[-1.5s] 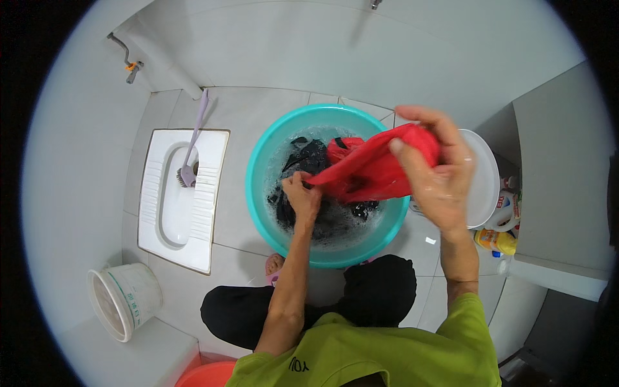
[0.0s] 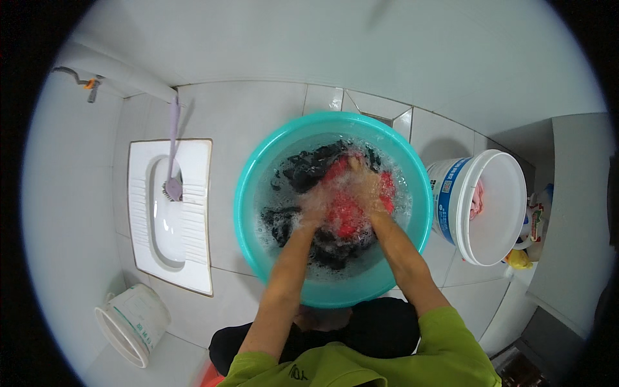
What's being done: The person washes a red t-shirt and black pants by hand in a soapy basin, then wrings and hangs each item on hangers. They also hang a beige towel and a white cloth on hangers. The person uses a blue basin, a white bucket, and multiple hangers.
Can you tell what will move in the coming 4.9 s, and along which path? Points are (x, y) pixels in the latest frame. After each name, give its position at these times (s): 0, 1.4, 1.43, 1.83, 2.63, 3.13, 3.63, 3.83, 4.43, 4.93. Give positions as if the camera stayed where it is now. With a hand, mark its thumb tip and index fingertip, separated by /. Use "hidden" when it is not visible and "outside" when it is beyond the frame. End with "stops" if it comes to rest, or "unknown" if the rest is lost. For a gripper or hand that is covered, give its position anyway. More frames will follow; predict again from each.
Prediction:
red t-shirt: (350, 198) (314, 141) (311, 147) (324, 182) (327, 173) (342, 205) (356, 209) (354, 202) (338, 165) (307, 137)
left hand: (328, 195)/(323, 188) (410, 206)/(387, 212) (376, 191)/(362, 199) (321, 206)/(297, 171) (353, 216)/(353, 167) (327, 271)/(381, 214) (393, 228)/(386, 210) (384, 206)/(371, 188) (356, 164)/(350, 153) (346, 191)/(336, 160)
right hand: (347, 173)/(349, 152) (317, 203)/(322, 169) (322, 198)/(328, 170) (354, 194)/(358, 178) (372, 176)/(327, 117) (420, 220)/(261, 97) (309, 155)/(325, 159) (306, 148)/(324, 151) (342, 218)/(375, 130) (309, 205)/(337, 149)

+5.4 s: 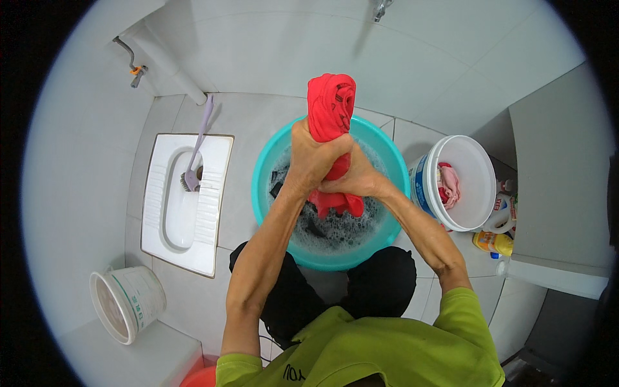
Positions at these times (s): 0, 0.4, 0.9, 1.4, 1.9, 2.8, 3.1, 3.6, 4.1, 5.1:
red t-shirt: (332, 131) (315, 104) (303, 113) (396, 150) (408, 158) (470, 182) (443, 176) stops
black pants: (317, 221) (317, 221) (317, 221) (317, 221) (317, 221) (332, 185) (321, 184) (319, 185) (325, 207) (318, 203)
left hand: (344, 138)/(339, 135) (365, 136)/(338, 83) (324, 99)/(324, 89) (392, 174)/(387, 145) (393, 180)/(390, 162) (321, 178)/(302, 164) (308, 205)/(299, 188) (292, 163)/(307, 161) (315, 177)/(313, 180) (287, 164)/(296, 163)
right hand: (319, 186)/(315, 150) (334, 164)/(331, 111) (388, 116)/(348, 104) (390, 118)/(376, 124) (391, 127)/(375, 132) (491, 203)/(492, 196) (351, 185)/(361, 161) (305, 195)/(306, 193) (333, 160)/(341, 169) (323, 177)/(325, 167)

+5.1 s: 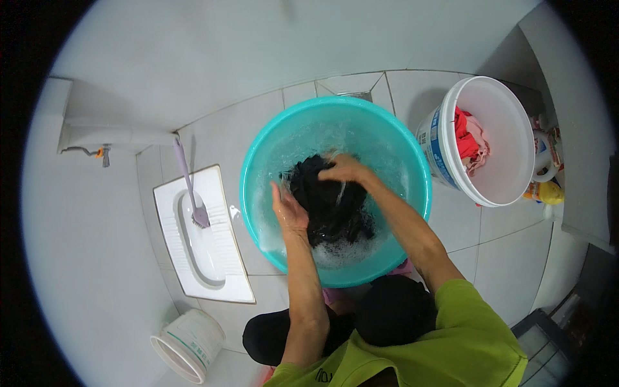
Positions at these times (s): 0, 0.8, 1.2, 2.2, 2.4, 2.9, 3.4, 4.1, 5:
black pants: (329, 198) (325, 205) (327, 184) (351, 189) (331, 194) (338, 199) (333, 203) (351, 213) (354, 221)
left hand: (273, 181)/(285, 170) (297, 205)/(283, 200) (294, 192)/(313, 188) (282, 193)/(295, 191) (278, 199)/(301, 184) (290, 193)/(294, 190) (283, 200)/(302, 188) (336, 204)/(310, 201) (327, 200)/(324, 203)
right hand: (320, 174)/(321, 159) (333, 194)/(324, 158) (314, 212)/(320, 196) (322, 181)/(326, 158) (296, 245)/(296, 222) (339, 175)/(341, 161) (292, 243)/(298, 237) (349, 238)/(347, 192) (328, 227)/(335, 217)

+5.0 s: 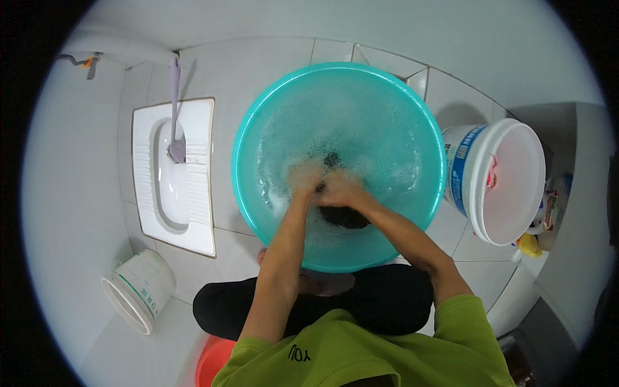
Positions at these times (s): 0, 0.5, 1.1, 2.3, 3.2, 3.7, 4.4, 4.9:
black pants: (340, 198) (323, 199) (338, 215) (334, 151) (342, 160) (335, 164) (348, 173) (340, 169)
left hand: (320, 169)/(315, 170) (312, 187)/(277, 177) (325, 198)/(314, 196) (305, 184)/(299, 176) (321, 165)/(310, 140) (297, 179)/(295, 165) (290, 192)/(303, 173) (321, 163)/(311, 147)
right hand: (317, 200)/(326, 190) (330, 211)/(321, 185) (322, 212)/(324, 196) (350, 190)/(345, 173) (364, 164)/(365, 139) (380, 169)/(369, 158) (413, 151)/(406, 135) (337, 145)/(350, 131)

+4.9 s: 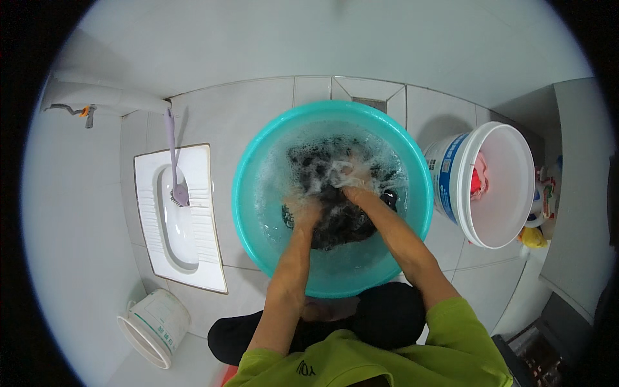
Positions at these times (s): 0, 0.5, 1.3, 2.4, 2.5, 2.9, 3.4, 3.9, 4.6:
black pants: (337, 198) (338, 199) hidden (331, 182) (330, 183) (325, 178) (328, 177) (360, 193) (171, 177)
left hand: (318, 195)/(306, 181) (298, 231)/(308, 203) unknown
right hand: (331, 177)/(342, 160) (360, 188)/(359, 167) unknown

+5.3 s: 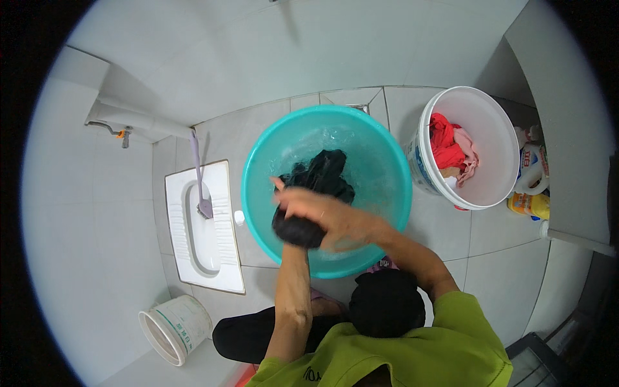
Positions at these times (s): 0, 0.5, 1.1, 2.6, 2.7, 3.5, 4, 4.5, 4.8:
black pants: (314, 189) (322, 191) (304, 183) (322, 178) (315, 183) (321, 206) (318, 194) (320, 192) (328, 183)
left hand: (282, 188)/(303, 190) (299, 192)/(302, 193) (280, 199)/(293, 200) (317, 187)/(308, 173) (296, 185)/(281, 180) (296, 188)/(324, 179) (270, 206)/(305, 187) (280, 229)/(343, 191) (338, 218)/(313, 186)
right hand: (310, 243)/(288, 224) (336, 160)/(341, 155) (312, 210)/(308, 191) (346, 199)/(349, 181) (344, 178)/(346, 167) (355, 260)/(334, 242) (348, 141)/(335, 156) (362, 127)/(308, 114) (306, 138)/(307, 134)

